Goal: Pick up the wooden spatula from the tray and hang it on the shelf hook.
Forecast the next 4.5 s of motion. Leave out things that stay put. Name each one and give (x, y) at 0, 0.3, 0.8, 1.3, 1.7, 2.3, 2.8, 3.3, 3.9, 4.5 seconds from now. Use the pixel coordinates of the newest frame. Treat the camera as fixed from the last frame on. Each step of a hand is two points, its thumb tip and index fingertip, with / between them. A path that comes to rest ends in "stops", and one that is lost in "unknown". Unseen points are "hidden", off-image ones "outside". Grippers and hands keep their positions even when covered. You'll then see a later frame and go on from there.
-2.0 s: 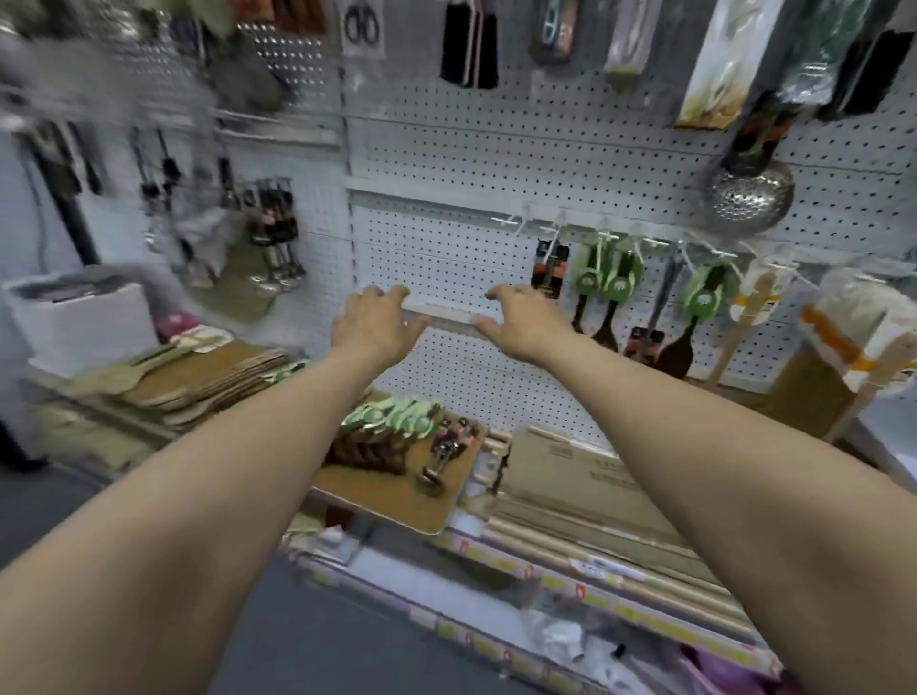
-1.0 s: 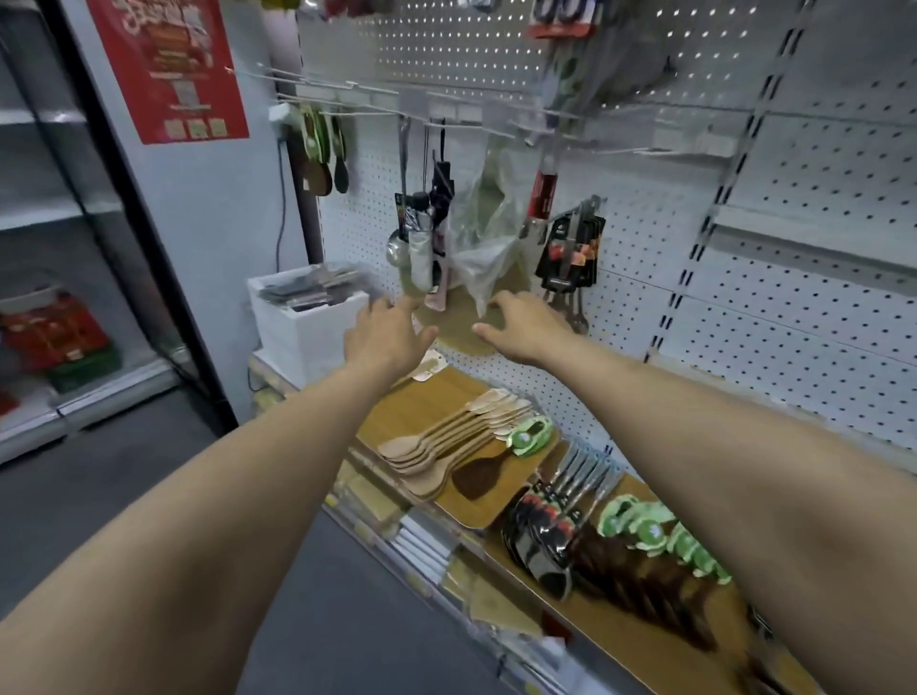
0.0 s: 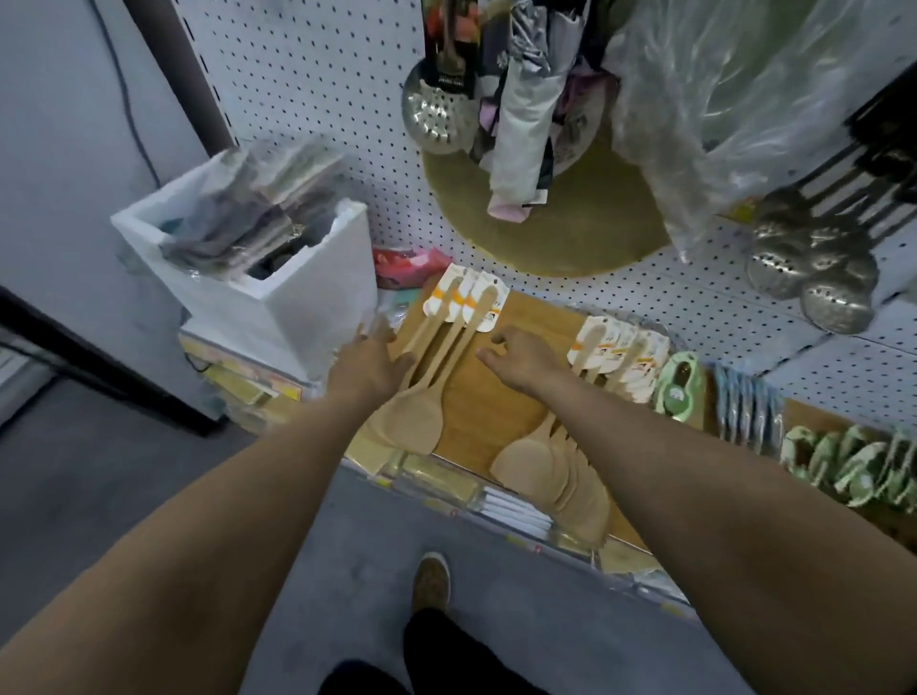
wooden spatula with white card: (446, 370) (446, 370) (448, 371) (495, 379) (511, 397) (762, 554) outside hidden hidden hidden
wooden spatula with white card: (436, 361) (436, 361) (436, 361) (445, 361) (453, 375) (626, 474) outside outside outside hidden
left hand: (413, 353)/(392, 337) (410, 355)/(400, 351) (422, 358)/(419, 355) (456, 362)/(439, 355) (459, 368)/(455, 367) (637, 466)/(632, 478) outside outside unknown
right hand: (478, 346)/(495, 338) (457, 348)/(470, 362) (446, 365)/(446, 369) (493, 369)/(491, 374) (508, 389)/(507, 393) (759, 541)/(753, 543) outside unknown

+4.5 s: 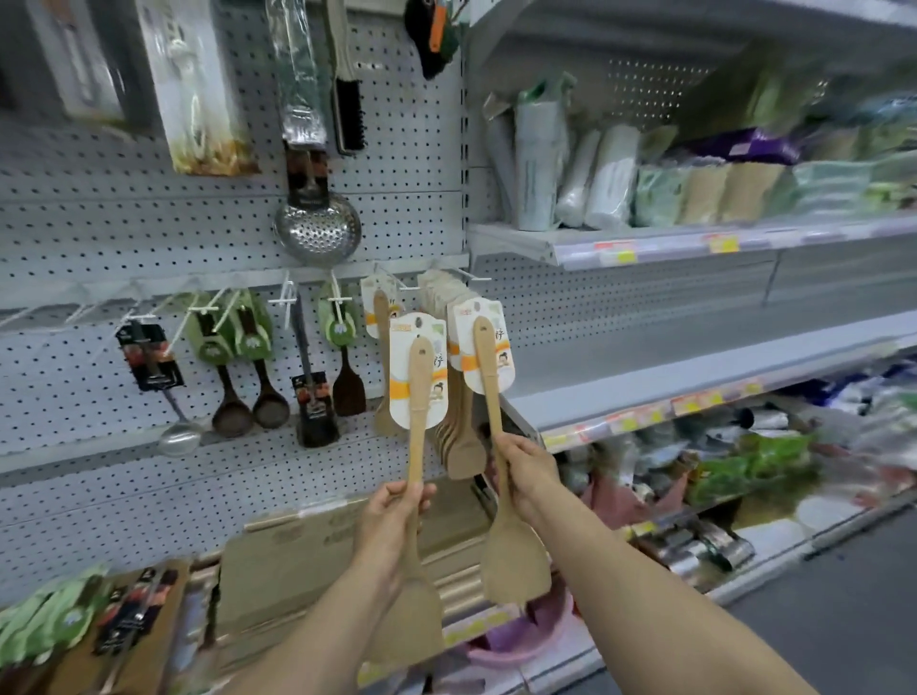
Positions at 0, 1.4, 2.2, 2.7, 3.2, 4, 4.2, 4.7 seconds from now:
wooden spatula with white card: (500, 456) (484, 410) hidden hidden hidden hidden hidden hidden
wooden spatula with white card: (414, 487) (449, 436) (489, 417) (484, 414) (477, 401) (473, 394) (473, 394) hidden
left hand: (418, 485)/(425, 485) (453, 437)/(458, 438) (490, 426)/(493, 428) (486, 424)/(488, 426) (477, 418)/(469, 413) (326, 441)/(300, 409) (165, 504)/(122, 462) outside
right hand: (493, 437)/(486, 443) (483, 408)/(480, 411) (490, 318)/(491, 321) (485, 321)/(485, 324) (482, 320)/(486, 323) (355, 412)/(356, 379) (219, 461)/(226, 413) outside

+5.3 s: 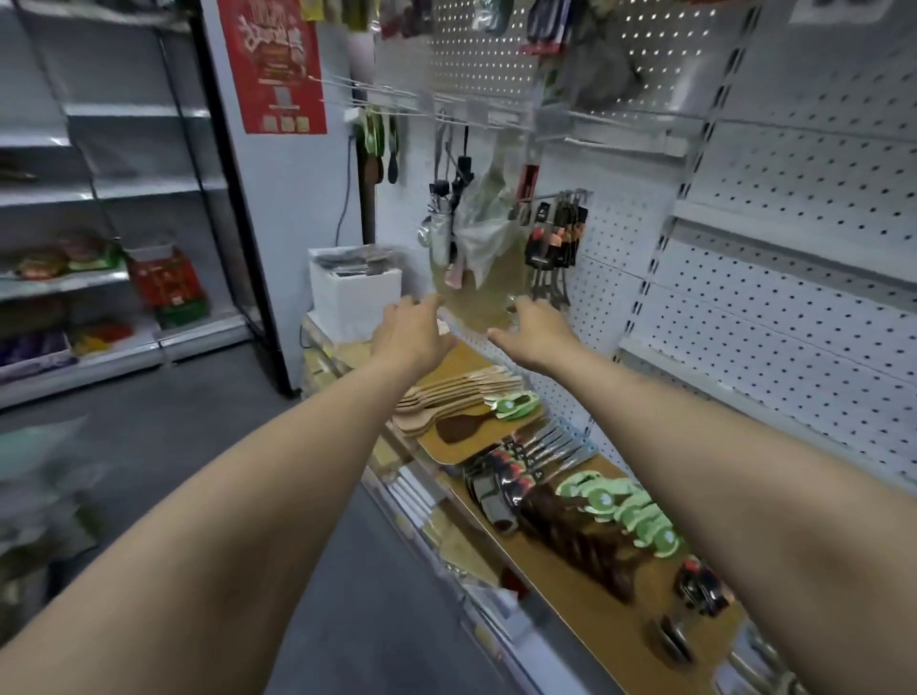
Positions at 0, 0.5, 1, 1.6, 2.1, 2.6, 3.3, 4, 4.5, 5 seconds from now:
wooden spatula with white card: (392, 341) (392, 341) (392, 341) (392, 341) (392, 341) (397, 345) (390, 338) (432, 424) (706, 635) outside
wooden spatula with white card: hidden hidden hidden (387, 341) (387, 341) (388, 342) (377, 339) (418, 400) (649, 520) outside
left hand: (457, 336)/(441, 300) (350, 282)/(345, 265) (360, 299)/(360, 287) (368, 323)/(370, 318) (377, 337)/(381, 337) (390, 346)/(386, 341) (379, 340)/(379, 340) (422, 395)/(429, 398) (647, 524)/(649, 527) outside
right hand: (485, 331)/(510, 308) (382, 286)/(411, 279) (396, 304)/(417, 305) (390, 325)/(400, 335) (390, 342)/(392, 349) (398, 351)/(398, 351) (389, 342)/(396, 344) (442, 426)/(449, 419) (715, 640)/(730, 636) outside

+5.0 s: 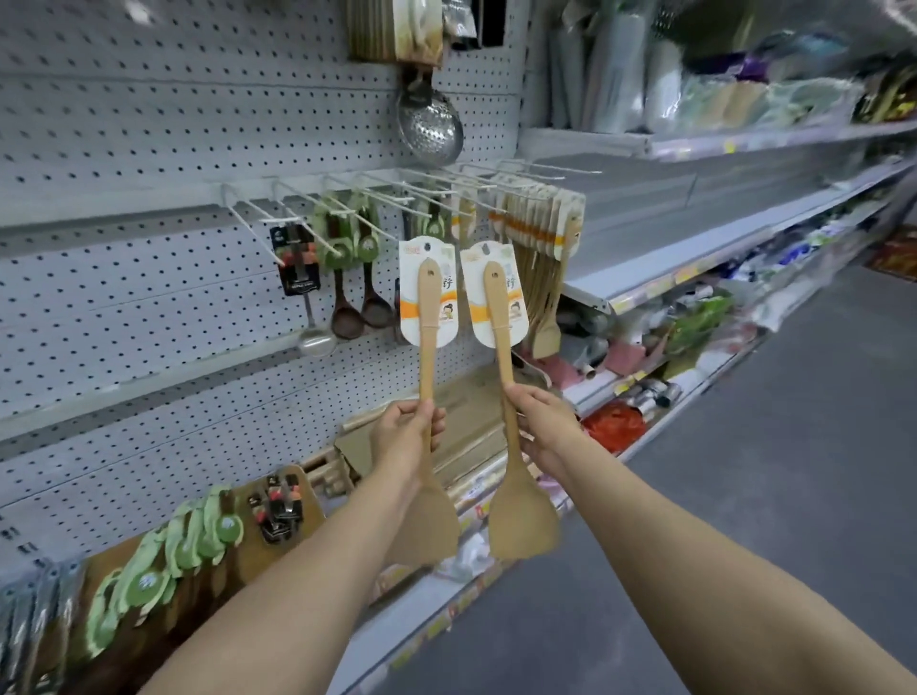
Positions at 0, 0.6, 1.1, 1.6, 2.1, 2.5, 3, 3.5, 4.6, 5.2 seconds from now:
wooden spatula with white card: (509, 401) (554, 324) (562, 314) (552, 299) (528, 288) (502, 280) (499, 270) (531, 210) hidden hidden
wooden spatula with white card: (426, 404) (506, 343) (520, 328) (521, 321) (527, 319) (521, 310) (525, 311) (562, 293) (548, 272) (520, 256)
left hand: (429, 405)/(431, 408) (502, 344)/(498, 341) (518, 334)/(515, 330) (518, 330)/(514, 327) (525, 331)/(520, 330) (518, 325)/(514, 325) (522, 325)/(517, 325) (541, 322)/(537, 321) (527, 290)/(523, 289) (501, 277)/(499, 278)
right hand: (506, 390)/(501, 394) (546, 311)/(541, 315) (554, 303)/(549, 305) (548, 296)/(542, 299) (523, 285)/(519, 287) (499, 274)/(494, 277) (499, 265)/(495, 269) (539, 227)/(543, 228) (522, 204)/(517, 206) (501, 203)/(499, 204)

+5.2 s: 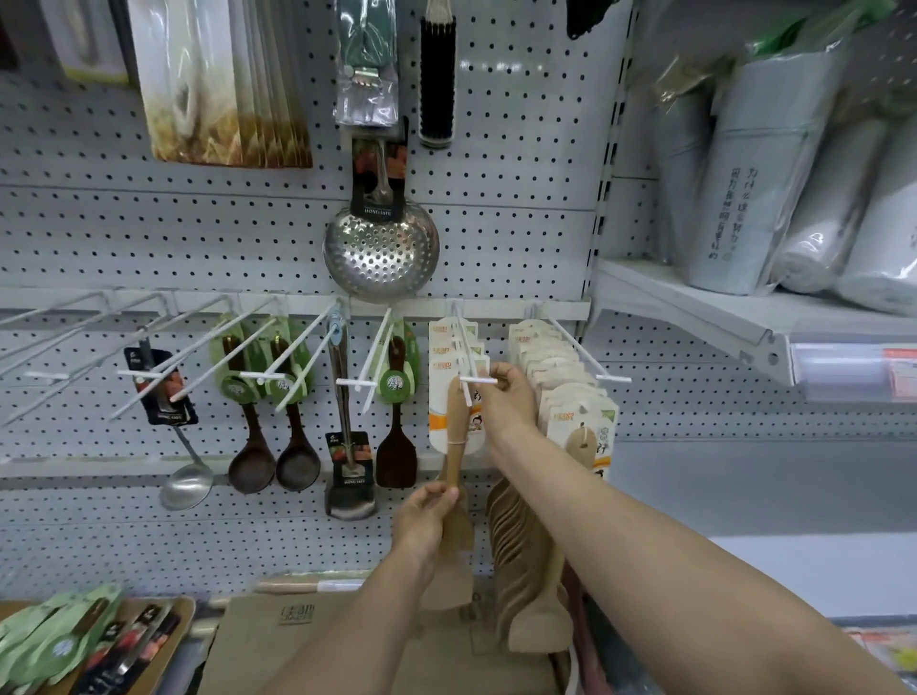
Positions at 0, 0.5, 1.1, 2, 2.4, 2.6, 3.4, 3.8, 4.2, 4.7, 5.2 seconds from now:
left hand: (455, 491)/(455, 489) (452, 483)/(451, 476) (118, 619)/(119, 537) outside unknown
right hand: (478, 373)/(477, 373) (476, 368)/(477, 368) (191, 570)/(250, 484) outside outside outside outside outside outside outside outside

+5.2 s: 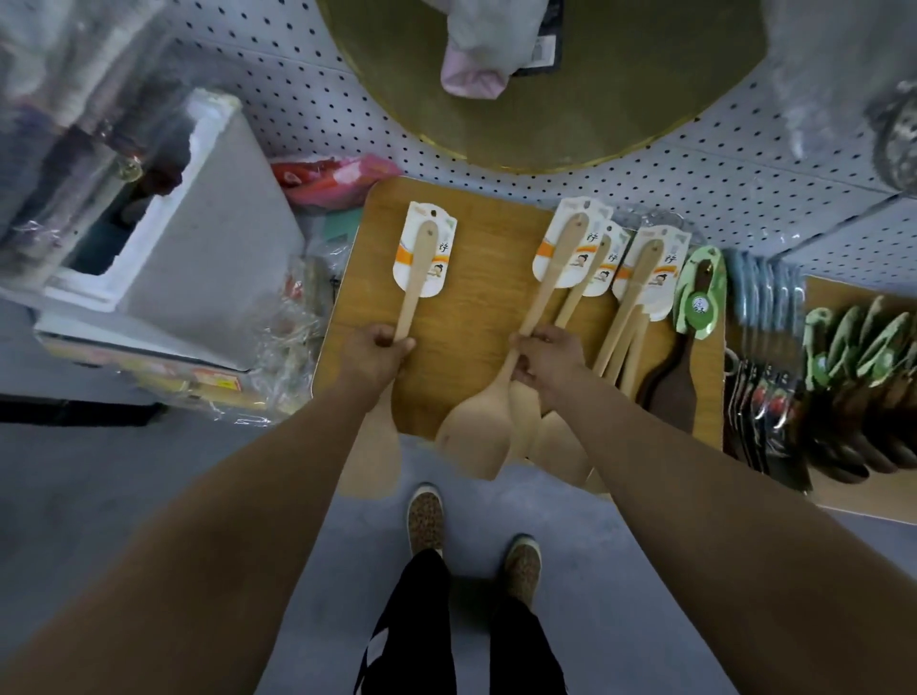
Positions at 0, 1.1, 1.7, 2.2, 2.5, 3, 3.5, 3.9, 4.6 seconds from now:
wooden spatula with white card: (398, 344) outside outside outside outside outside outside outside outside
wooden spatula with white card: (519, 347) outside outside outside outside outside outside outside hidden
left hand: (411, 341)/(404, 342) outside outside outside outside outside outside outside outside
right hand: (512, 340)/(515, 340) outside outside outside outside outside outside outside outside

